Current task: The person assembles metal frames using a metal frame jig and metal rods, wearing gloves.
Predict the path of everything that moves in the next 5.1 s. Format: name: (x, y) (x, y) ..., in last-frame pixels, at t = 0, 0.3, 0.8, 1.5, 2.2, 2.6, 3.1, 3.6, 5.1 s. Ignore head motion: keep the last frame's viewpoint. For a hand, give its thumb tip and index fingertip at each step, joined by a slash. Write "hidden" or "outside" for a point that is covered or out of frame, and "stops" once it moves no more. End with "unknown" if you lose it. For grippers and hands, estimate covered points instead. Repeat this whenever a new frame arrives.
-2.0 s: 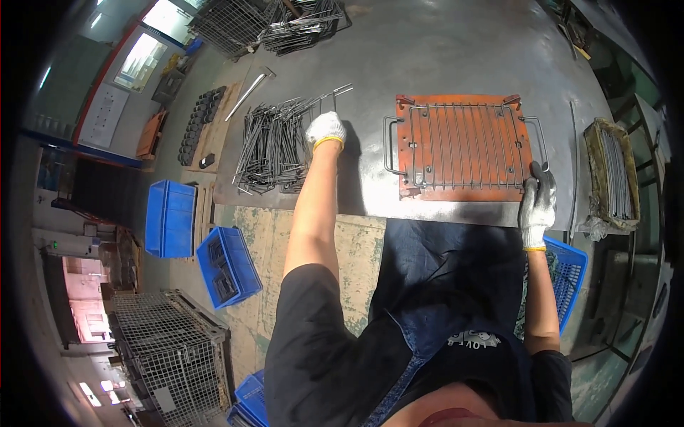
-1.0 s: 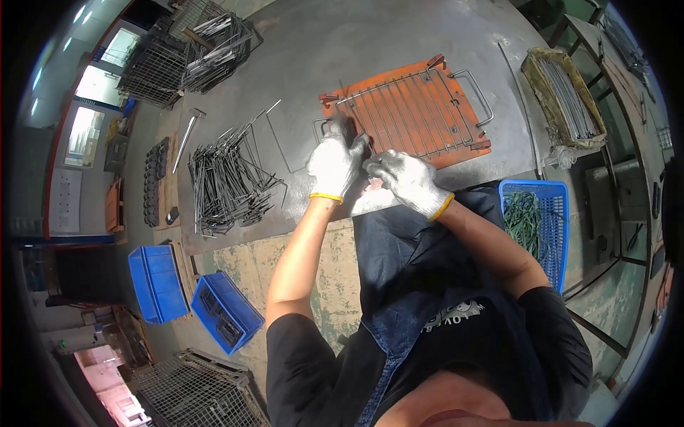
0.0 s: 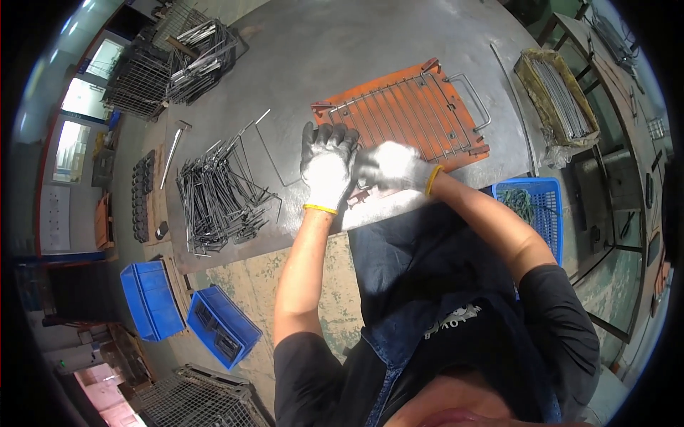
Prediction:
orange frame jig with wire rack: (399, 124) (399, 124) (409, 121) (446, 104) (467, 37) stops
thin metal rod: (348, 141) (366, 142) (362, 144) (409, 151) hidden hidden hidden hidden hidden
left hand: (354, 145)/(352, 134) (371, 139)/(360, 127) (334, 140)/(317, 126) (420, 179)/(423, 183) (486, 99)/(482, 95) (372, 233)/(361, 220) (358, 239)/(348, 230) (346, 235)/(339, 230) (363, 236)/(355, 233)
right hand: (357, 166)/(363, 161) (357, 108)/(359, 97) (474, 89)/(464, 73) (525, 138)/(533, 121) (512, 156)/(510, 143) (517, 143)/(519, 141) (495, 103)/(501, 105) (487, 101)/(493, 103) (505, 96)/(510, 93)

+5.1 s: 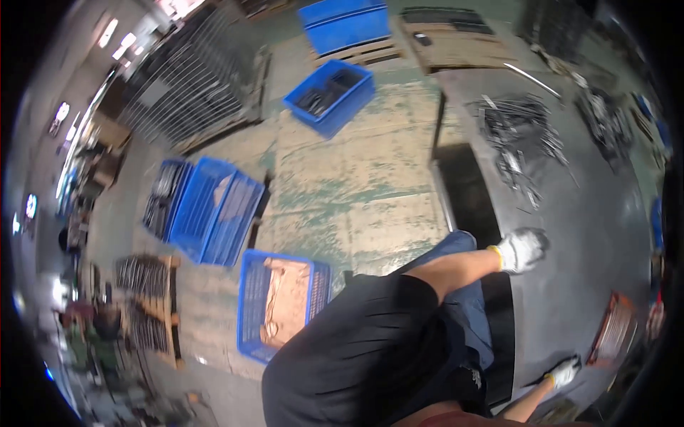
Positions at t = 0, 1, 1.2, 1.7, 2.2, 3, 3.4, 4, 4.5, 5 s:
left hand: (531, 259)/(532, 251) (535, 262)/(531, 256) (537, 262)/(534, 255) (534, 264)/(531, 258) (536, 259)/(532, 252) (536, 256)/(537, 249) (537, 258)/(537, 251) (538, 257)/(539, 250) (544, 233)/(545, 223) (552, 237)/(553, 231)
right hand: (577, 353)/(575, 358) (578, 353)/(577, 359) (578, 359)/(576, 364) (581, 353)/(580, 354) (579, 352)/(576, 360) (580, 347)/(577, 352) (580, 351)/(578, 355) (576, 354)/(575, 357) (574, 328)/(572, 332) (576, 328)/(573, 332)

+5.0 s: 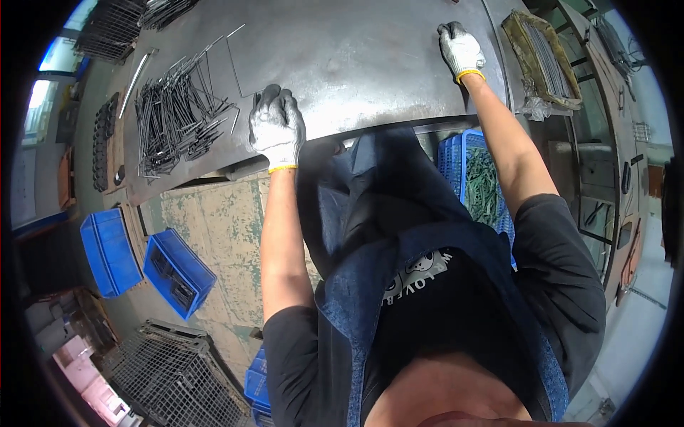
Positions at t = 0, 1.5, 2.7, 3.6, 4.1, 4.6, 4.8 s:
orange frame jig with wire frame: outside outside outside outside outside outside (360, 5)
bent wire bracket: (233, 64) (233, 64) (206, 49) (205, 65) stops
left hand: (290, 96)/(284, 92) (286, 93)/(287, 91) (248, 32)/(230, 40) outside outside (338, 11)/(325, 14) (311, 42)/(297, 33)
right hand: (442, 27)/(448, 28) outside/(440, 3) outside/(443, 1) outside/(439, 2) outside outside (545, 7)/(546, 9)

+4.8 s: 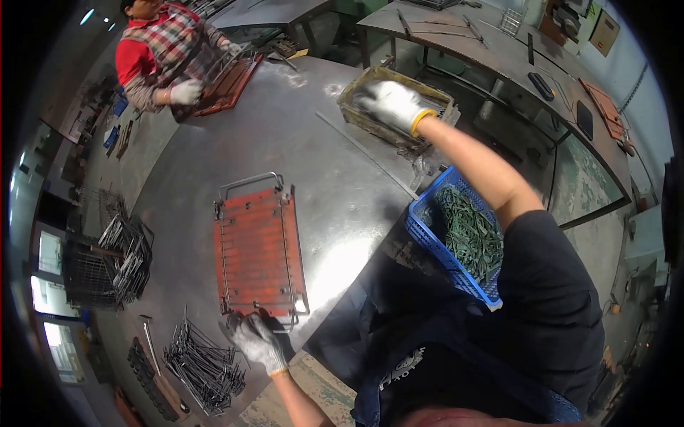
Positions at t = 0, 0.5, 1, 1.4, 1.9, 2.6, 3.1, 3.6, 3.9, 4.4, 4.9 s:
orange frame jig with wire frame: (259, 254) (271, 261) (273, 271) (268, 277) (270, 268) stops
bundle of straight metal rods: hidden (397, 109) (382, 88) (385, 105) (275, 282) (276, 295) (283, 304) (282, 302) (280, 302) (278, 304) (273, 309)
left hand: (256, 317)/(244, 313) (250, 333)/(232, 331) (250, 343)/(237, 340) (249, 348)/(236, 347) (273, 312)/(239, 300) (286, 300)/(277, 278) (293, 306)/(284, 289) (294, 302)/(292, 292) (292, 300)/(289, 291) stops
right hand: (358, 107)/(363, 99) (393, 108)/(393, 105) (381, 101)/(387, 102) (375, 92)/(361, 96) (300, 300)/(297, 296) (301, 306)/(289, 300) (307, 311)/(289, 299) (308, 303)/(304, 300) (309, 300)/(299, 298) (315, 274)/(308, 267) (373, 115)/(377, 100)

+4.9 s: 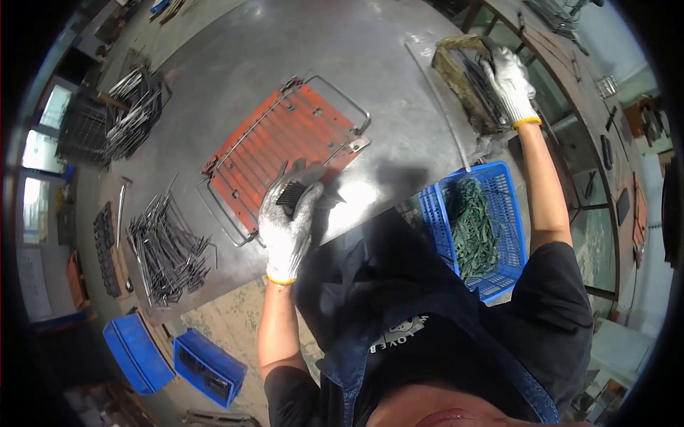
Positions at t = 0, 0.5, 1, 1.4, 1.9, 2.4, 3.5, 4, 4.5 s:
bundle of straight metal rods: (290, 192) (306, 189) (288, 150) (291, 122) (299, 134) (309, 133) (307, 154) stops
long flat metal strip: (441, 105) (441, 105) (441, 105) (441, 105) (441, 105) (436, 97) (432, 74) (302, 27) (289, 55)
left hand: (319, 189)/(317, 174) (333, 204)/(336, 190) (285, 130)/(299, 128) (296, 116)/(307, 116) (309, 117)/(297, 102) (321, 119)/(306, 100) (314, 143)/(304, 121) unknown
right hand: (480, 59)/(488, 50) (328, 218)/(308, 197) (307, 173)/(298, 181) (315, 152)/(303, 153) (310, 142)/(317, 152) (423, 101)/(430, 82) (426, 58)/(418, 59) (268, 41)/(266, 41) (264, 51)/(268, 51)

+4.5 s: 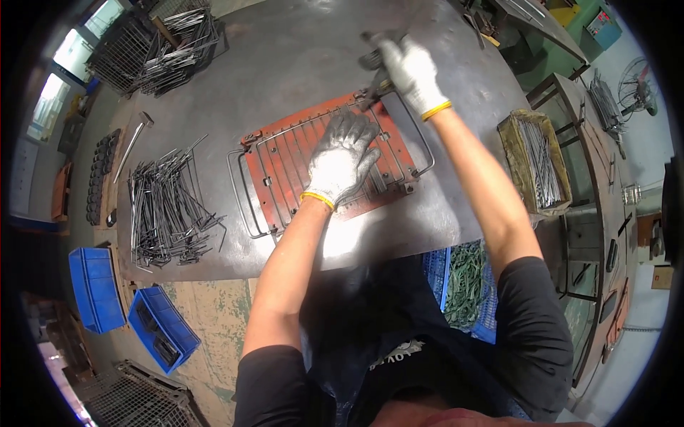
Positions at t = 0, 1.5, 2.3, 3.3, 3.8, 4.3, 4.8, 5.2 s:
bundle of straight metal rods: (363, 160) (353, 147) (339, 151) (325, 162) stops
long flat metal strip: (393, 56) (490, 153) stops
left hand: (377, 155)/(375, 129) (393, 149)/(393, 120) (366, 160)/(361, 126) (325, 174)/(329, 140) (304, 179)/(299, 144) (311, 143)/(293, 112) (290, 91)/(287, 102) (311, 113)/(296, 111)
right hand: (382, 39)/(378, 40) (416, 137)/(419, 121) (423, 129)/(424, 116) (427, 129)/(424, 122) (426, 130)/(425, 123) (424, 129)/(424, 124) (422, 131)/(424, 124) (406, 129)/(407, 113)

